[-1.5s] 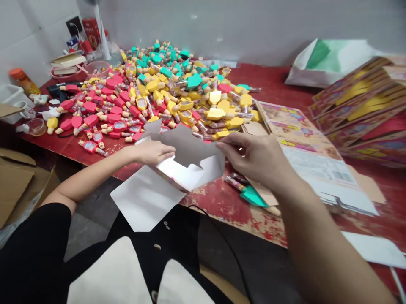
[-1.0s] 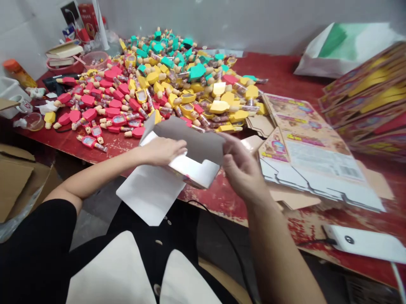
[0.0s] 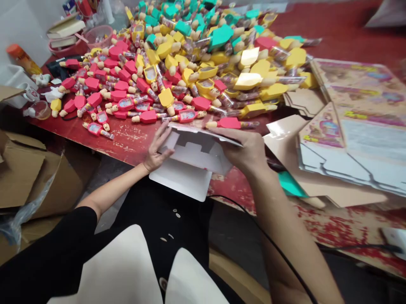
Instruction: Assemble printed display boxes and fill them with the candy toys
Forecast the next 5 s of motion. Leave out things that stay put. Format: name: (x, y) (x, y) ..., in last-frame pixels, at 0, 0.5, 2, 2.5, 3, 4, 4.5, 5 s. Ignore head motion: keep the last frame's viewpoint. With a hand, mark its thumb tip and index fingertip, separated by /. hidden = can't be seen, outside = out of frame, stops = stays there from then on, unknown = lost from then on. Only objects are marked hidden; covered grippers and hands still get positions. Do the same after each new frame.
printed display box: (193, 154) (188, 154) (157, 126) (185, 122) (194, 105) (173, 89) stops
brown cardboard insert: (304, 169) (304, 169) (304, 169) (304, 169) outside (270, 147) (286, 90) (267, 125)
left hand: (172, 156)/(168, 128) (172, 147)/(173, 129) (184, 151)/(188, 142) (174, 166)/(177, 164) (193, 163)/(193, 159) (204, 130)/(180, 117) (227, 102)/(205, 106) (230, 148)/(208, 131)
right hand: (218, 143)/(209, 132) (195, 161)/(197, 143) (286, 137)/(332, 105) (251, 59)/(269, 57) (341, 135)/(329, 128) (255, 142)/(288, 121) unknown

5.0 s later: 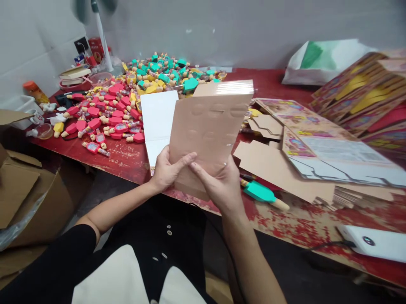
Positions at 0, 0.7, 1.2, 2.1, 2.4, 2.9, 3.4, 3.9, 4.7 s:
printed display box: (159, 127) (159, 127) (159, 127) (204, 154) (220, 155) (218, 155) (212, 149) (205, 154) (197, 164)
brown cardboard insert: (206, 135) (199, 141) (174, 140) (186, 196) (183, 209) (188, 190) (180, 176) (181, 178) (178, 183)
left hand: (199, 155)/(186, 146) (171, 122)/(159, 101) (167, 143)/(160, 127) (162, 185)/(157, 174) (157, 198)/(160, 192) (169, 176)/(172, 170) (177, 164)/(178, 161) (177, 157)/(179, 149) (177, 164)/(176, 150)

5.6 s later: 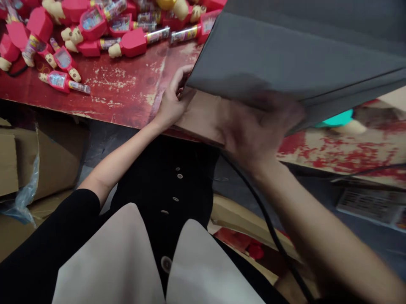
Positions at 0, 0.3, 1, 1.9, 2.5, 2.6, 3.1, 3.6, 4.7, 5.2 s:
printed display box: (279, 59) (291, 51) outside (58, 101) stops
brown cardboard insert: (204, 117) (213, 109) outside hidden hidden hidden hidden hidden hidden hidden
printed display box: hidden hidden outside hidden hidden hidden hidden hidden (240, 103) (245, 108)
left hand: (201, 81)/(200, 66) (199, 79)/(200, 67) outside unknown
right hand: (220, 122)/(232, 101) (194, 140)/(210, 109) outside unknown

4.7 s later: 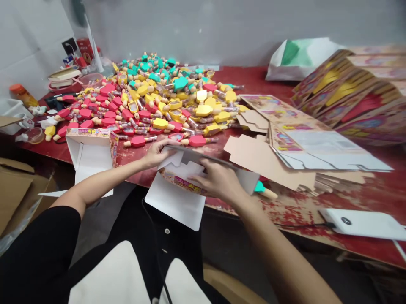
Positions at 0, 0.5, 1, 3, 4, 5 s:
printed display box: (190, 176) (193, 178) (191, 168) (208, 172) (209, 163) (197, 167)
left hand: (180, 150)/(180, 145) (179, 154)/(178, 148) (173, 144)/(180, 141) (187, 181)/(192, 177) (202, 176)/(195, 172) (185, 177)/(181, 166)

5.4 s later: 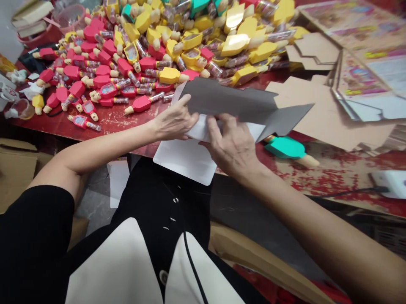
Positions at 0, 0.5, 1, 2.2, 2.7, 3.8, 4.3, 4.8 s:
printed display box: (213, 118) (221, 125) (224, 123) (210, 132) (198, 134) (191, 135) (193, 134) (199, 131)
left hand: (198, 138)/(190, 126) (183, 118)/(189, 70) (189, 108)/(199, 78) (183, 114)/(182, 83) (178, 105)/(181, 103) (172, 128)/(163, 122) (194, 132)/(185, 125) (191, 122)/(183, 118)
right hand: (202, 139)/(206, 117) (207, 141)/(210, 123) (305, 112)/(265, 86) (246, 133)/(269, 100) (235, 130)/(227, 120) (205, 131)/(209, 114) (201, 117)/(218, 108) unknown

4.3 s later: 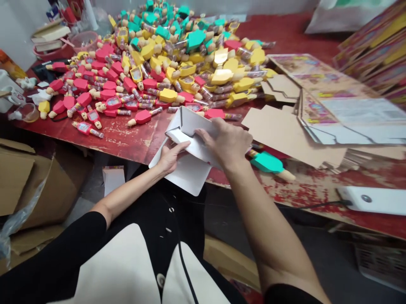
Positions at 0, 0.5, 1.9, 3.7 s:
printed display box: (190, 145) (195, 143) (218, 100) (191, 95)
brown cardboard insert: (285, 135) (285, 135) (285, 135) (258, 158)
left hand: (191, 143)/(183, 137) (189, 134)/(182, 130) (190, 166)/(188, 163) (191, 154)/(179, 133)

